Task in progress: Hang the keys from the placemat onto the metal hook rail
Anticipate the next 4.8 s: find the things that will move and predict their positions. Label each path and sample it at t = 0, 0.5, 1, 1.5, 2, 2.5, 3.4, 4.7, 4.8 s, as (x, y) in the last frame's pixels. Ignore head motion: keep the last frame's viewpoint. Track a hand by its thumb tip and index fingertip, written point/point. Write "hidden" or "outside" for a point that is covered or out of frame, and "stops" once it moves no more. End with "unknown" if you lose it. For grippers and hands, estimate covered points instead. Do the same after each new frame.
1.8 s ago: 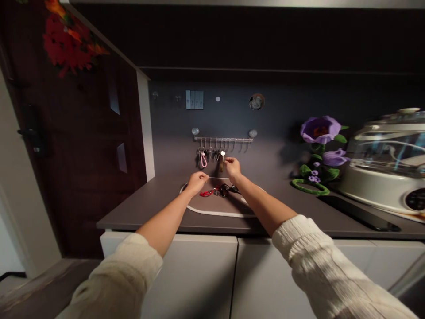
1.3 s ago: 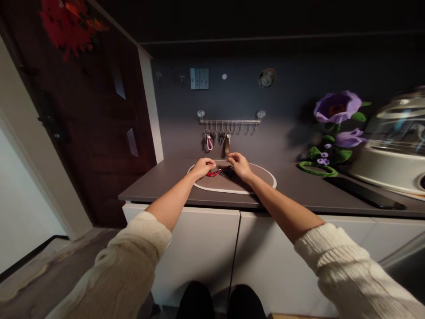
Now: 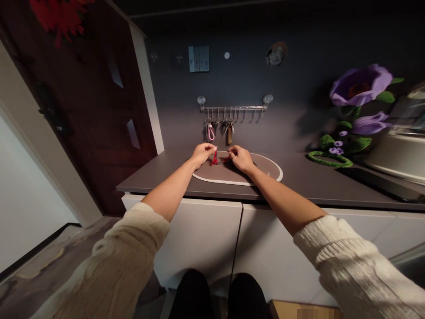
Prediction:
keys with red strap: (215, 157) (218, 155) (217, 154) (222, 155) (229, 150) (237, 147) (251, 130) (237, 127) (237, 127)
left hand: (218, 148)/(217, 149) (219, 145)/(218, 146) (217, 141)/(216, 144) (221, 145)/(218, 146) (225, 152)/(224, 150) (225, 151)/(223, 149) (229, 145)/(231, 147) (227, 150)/(228, 152) (227, 150)/(228, 152)
right hand: (230, 153)/(227, 151) (222, 154)/(220, 153) (220, 155)/(220, 156) (227, 144)/(226, 146) (233, 138)/(232, 140) (240, 134)/(240, 133) (247, 125)/(249, 124) (236, 119)/(236, 119) (237, 120)/(236, 120)

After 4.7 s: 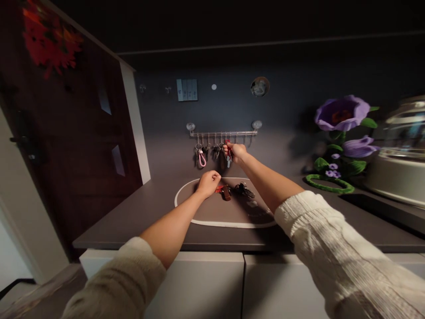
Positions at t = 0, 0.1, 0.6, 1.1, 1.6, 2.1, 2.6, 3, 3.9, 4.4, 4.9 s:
silver key bunch: (236, 189) (236, 189) (236, 189) (236, 189) (236, 189) (235, 190) (234, 189) (233, 186) (234, 180) (232, 177) (233, 175)
left hand: (219, 177)/(221, 179) (219, 177)/(220, 179) (220, 177)/(221, 178) (221, 177)/(222, 178) (219, 176)/(221, 178) (216, 176)/(218, 178) (217, 177)/(218, 178) (218, 177)/(219, 178) (226, 178)/(227, 179) (234, 183)/(229, 185) (227, 177)/(228, 178)
right hand: (227, 144)/(226, 144) (227, 145)/(227, 145) (227, 150)/(226, 151) (227, 161)/(228, 158) (230, 180)/(230, 179) (230, 193)/(231, 195) (234, 188)/(233, 190) (236, 180)/(234, 184) (242, 169)/(240, 176) (241, 168)/(239, 174) (243, 166)/(241, 171)

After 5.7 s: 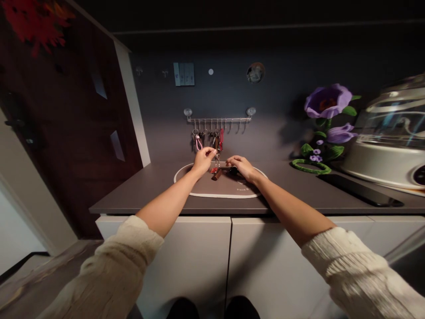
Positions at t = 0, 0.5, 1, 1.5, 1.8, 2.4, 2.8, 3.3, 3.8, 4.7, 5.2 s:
silver key bunch: (218, 160) (222, 162) (224, 162) (231, 140) (228, 134) (225, 135) stops
black key with brown fob: (216, 175) (216, 175) (216, 175) (216, 175) (216, 175) (216, 175) (216, 175) (216, 175) (216, 175) (224, 173) (227, 167)
left hand: (216, 151)/(217, 153) (222, 154)/(221, 155) (223, 156)/(223, 157) (216, 155)/(214, 164) (215, 155)/(213, 164) (213, 154)/(212, 163) (213, 154)/(212, 163) (215, 156)/(215, 163) (220, 163)/(220, 166) (219, 164)/(220, 166) (221, 164)/(223, 164)
right hand: (228, 160)/(227, 163) (225, 157)/(226, 158) (227, 157)/(228, 158) (232, 136)/(235, 138) (231, 129)/(232, 130) (229, 130)/(228, 130) (227, 134)/(228, 134) (227, 136)/(229, 136) (227, 151)/(227, 152) (232, 170)/(234, 170) (231, 159)/(234, 161)

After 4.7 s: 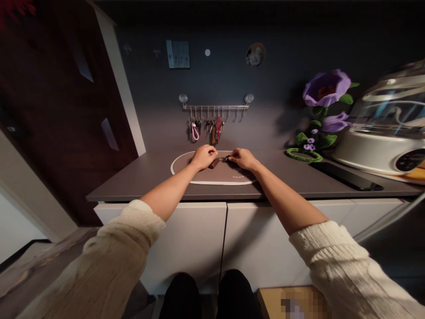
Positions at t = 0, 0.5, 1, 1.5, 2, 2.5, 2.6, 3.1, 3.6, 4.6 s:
black key with brown fob: (220, 161) (224, 155) (226, 149) (225, 146) (224, 148) (223, 151) (222, 150) (220, 151) (219, 151) (225, 147)
left hand: (216, 153)/(217, 155) (218, 152)/(220, 152) (226, 152)/(226, 152) (226, 151)/(225, 150) (225, 149)/(224, 149) (221, 142)/(223, 143) (220, 141)/(222, 143) (217, 137)/(219, 140) (220, 137)/(219, 139) (217, 141)/(219, 141)
right hand: (229, 158)/(231, 158) (228, 147)/(230, 149) (229, 140)/(231, 141) (230, 137)/(233, 139) (230, 136)/(232, 140) (233, 137)/(235, 140) (233, 138)/(234, 140) (226, 145)/(227, 147) (226, 142)/(225, 142) (227, 136)/(229, 138)

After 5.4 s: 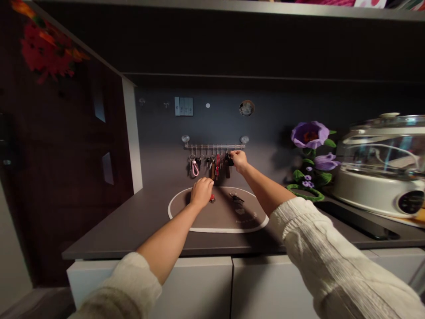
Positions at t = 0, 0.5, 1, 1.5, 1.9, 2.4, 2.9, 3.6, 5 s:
black-headed key bunch: (236, 198) (236, 198) (236, 198) (236, 198) (234, 197) (234, 196) (235, 195) (235, 191) (236, 162)
left hand: (212, 182)/(213, 185) (212, 182)/(213, 185) (213, 182)/(214, 185) (220, 181)/(221, 183) (226, 190)/(229, 192) (225, 191)/(227, 193) (224, 190)/(226, 192) (225, 188)/(226, 190) (212, 180)/(213, 182)

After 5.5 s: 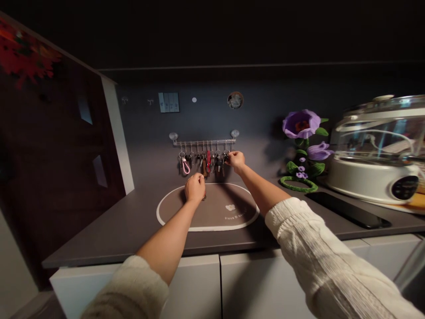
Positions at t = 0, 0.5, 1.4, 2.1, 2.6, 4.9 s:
left hand: (202, 177)/(204, 178) (201, 180)/(203, 181) (202, 195)/(205, 195) (202, 185)/(203, 184) (204, 184)/(204, 182) (208, 189)/(209, 188)
right hand: (227, 153)/(226, 155) (225, 166)/(224, 165) (210, 192)/(209, 193) (207, 187)/(207, 188) (205, 185)/(207, 185) unknown

